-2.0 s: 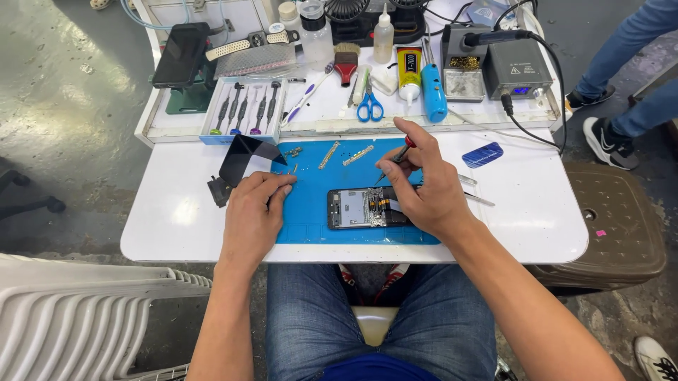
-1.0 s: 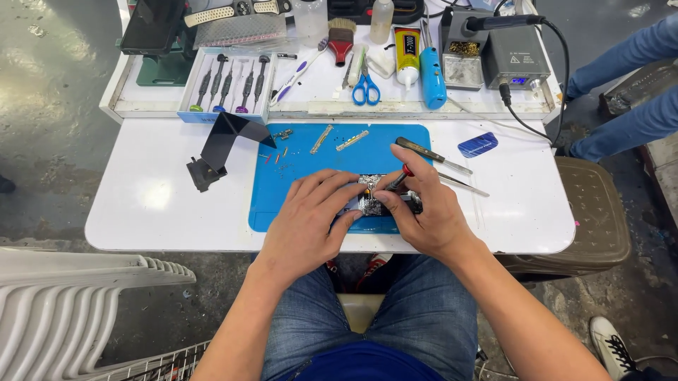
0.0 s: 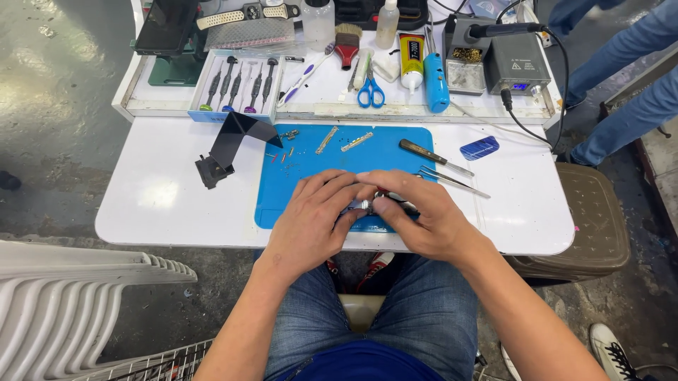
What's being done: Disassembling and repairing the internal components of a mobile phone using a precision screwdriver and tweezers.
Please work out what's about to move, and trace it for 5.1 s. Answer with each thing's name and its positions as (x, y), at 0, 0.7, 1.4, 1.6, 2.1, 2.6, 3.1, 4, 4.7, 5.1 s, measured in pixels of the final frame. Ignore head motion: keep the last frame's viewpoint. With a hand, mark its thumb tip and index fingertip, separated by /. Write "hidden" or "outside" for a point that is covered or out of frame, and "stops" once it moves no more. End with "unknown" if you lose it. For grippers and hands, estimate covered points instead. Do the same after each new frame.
red-capped precision screwdriver: (379, 196) (380, 189) (393, 193) (398, 189) (416, 181) (410, 185) (399, 194) (391, 192) (408, 190) (410, 190)
left hand: (360, 211)/(367, 189) (360, 211)/(368, 189) (363, 213)/(365, 209) stops
right hand: (374, 202)/(358, 174) (379, 198)/(368, 170) (399, 197)/(388, 163) (389, 197)/(404, 152) (401, 188)/(423, 144) (399, 192)/(415, 153) (392, 198)/(399, 162) (395, 199)/(389, 175) (407, 193)/(386, 171) (401, 200)/(416, 156)

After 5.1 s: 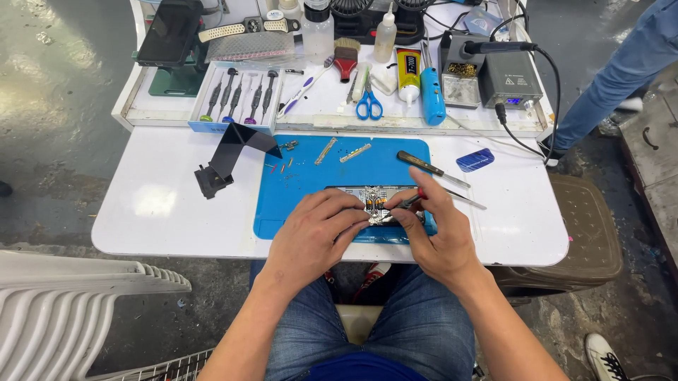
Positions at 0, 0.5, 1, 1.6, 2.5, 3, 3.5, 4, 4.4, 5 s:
red-capped precision screwdriver: (409, 202) (422, 182) (441, 156) stops
metal tweezers: (457, 196) (457, 196) (457, 196) (440, 184) (423, 189) (428, 195) (398, 177) (398, 174) (399, 169) (388, 168)
left hand: (365, 223)/(368, 218) (346, 208)/(347, 205) (291, 182)/(294, 180) (357, 225)/(361, 188) (364, 226)/(363, 185) (365, 230)/(361, 181) (365, 231)/(359, 175) stops
right hand: (400, 212)/(415, 169) (406, 190)/(445, 141) (446, 161)/(440, 152) (446, 193)/(436, 183) (396, 224)/(403, 178) (403, 210)/(404, 171) (378, 187)/(373, 181) (376, 187)/(371, 180) (381, 183)/(375, 177) (371, 186)/(367, 182)

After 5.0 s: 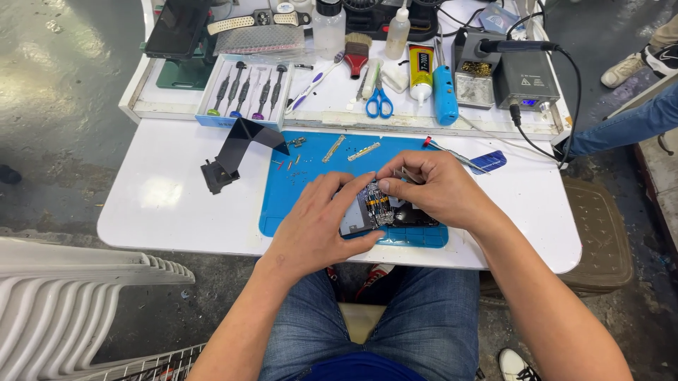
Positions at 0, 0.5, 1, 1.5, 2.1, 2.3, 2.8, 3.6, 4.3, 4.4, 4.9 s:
phone half with hinge and flex cable: (359, 210) (348, 201) (356, 202) (356, 206) (355, 208) (356, 208) (357, 210) (360, 215) stops
metal tweezers: (412, 176) (414, 201) (420, 203) (424, 204) (421, 206) (421, 207) (421, 207) (422, 203) (418, 197) (419, 199) (421, 205)
left hand: (375, 233)/(374, 176) (353, 181)/(360, 175) (359, 177)/(368, 161) (354, 180)/(364, 167) (351, 179)/(360, 178) (351, 181)/(359, 182) (352, 183)/(359, 182) (357, 185)/(363, 183) (361, 192)/(361, 194) (364, 193)/(358, 200) (364, 193)/(352, 209)
right hand: (382, 187)/(378, 182) (383, 203)/(381, 193) (389, 193)/(386, 183) (393, 191)/(391, 180) (388, 201)/(387, 182) (389, 201)/(389, 179) (391, 199)/(388, 179) (391, 194)/(388, 189) (385, 185)/(382, 182) (385, 187)/(381, 186) (392, 186)/(384, 192)

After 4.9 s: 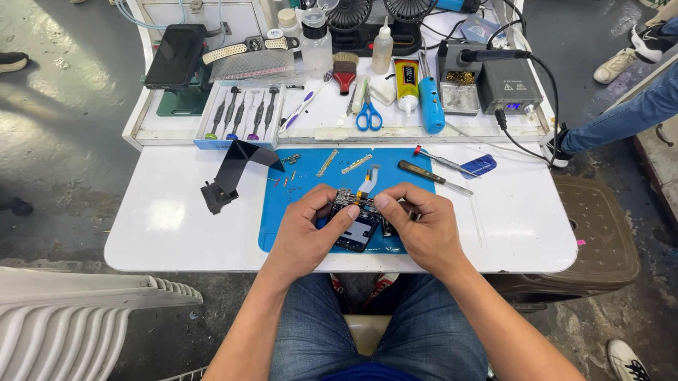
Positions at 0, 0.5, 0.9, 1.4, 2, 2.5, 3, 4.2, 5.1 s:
phone half with hinge and flex cable: (356, 223) (353, 223) (355, 223) (356, 225) (357, 222) (217, 318) hidden (340, 211) (338, 200)
phone half with bare metal frame: (395, 222) (395, 222) (395, 222) (395, 222) (395, 222) hidden hidden (413, 199) (410, 199)
metal tweezers: (412, 212) (412, 216) (407, 233) (405, 230) (410, 216) (266, 299) hidden (450, 205) (444, 202)
left hand: (354, 204)/(344, 219) (354, 204)/(356, 207) (352, 210)/(358, 198) (352, 211)/(357, 194) (340, 198)/(353, 190) unknown
right hand: (382, 195)/(374, 202) (377, 202)/(371, 201) (379, 209)/(377, 204) (379, 209)/(377, 200) (383, 204)/(382, 195) (234, 289)/(233, 284) (166, 340)/(148, 326) (424, 207)/(436, 194) (428, 199)/(429, 193)

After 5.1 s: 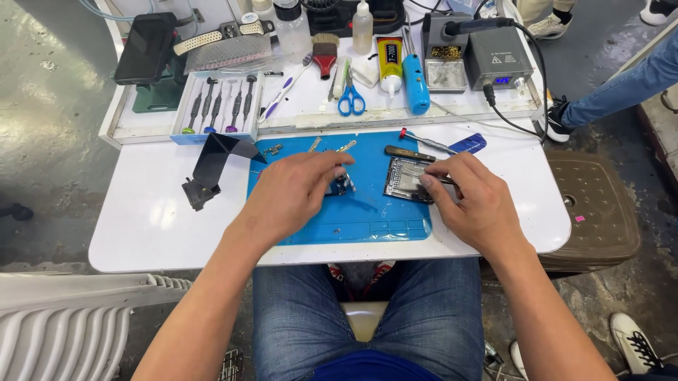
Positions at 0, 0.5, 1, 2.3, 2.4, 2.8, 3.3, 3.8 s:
phone half with hinge and flex cable: (333, 184) (312, 204) (297, 211) (338, 216) (338, 217) (338, 213) (340, 217) (340, 220)
metal tweezers: (443, 181) (440, 210) (440, 210) hidden hidden hidden hidden hidden
left hand: (337, 168)/(351, 162) (305, 176)/(322, 175) (305, 188)/(306, 177) (356, 234)/(349, 182) (359, 233)/(348, 184) (358, 232)/(350, 182) (358, 233)/(351, 185) (364, 237)/(348, 191)
right hand: (427, 179)/(427, 173) (370, 224)/(368, 219) (341, 225)/(348, 225) (367, 201)/(358, 190) (367, 203)/(360, 188) (364, 207)/(361, 186) (363, 207)/(361, 187) (362, 205)/(359, 203)

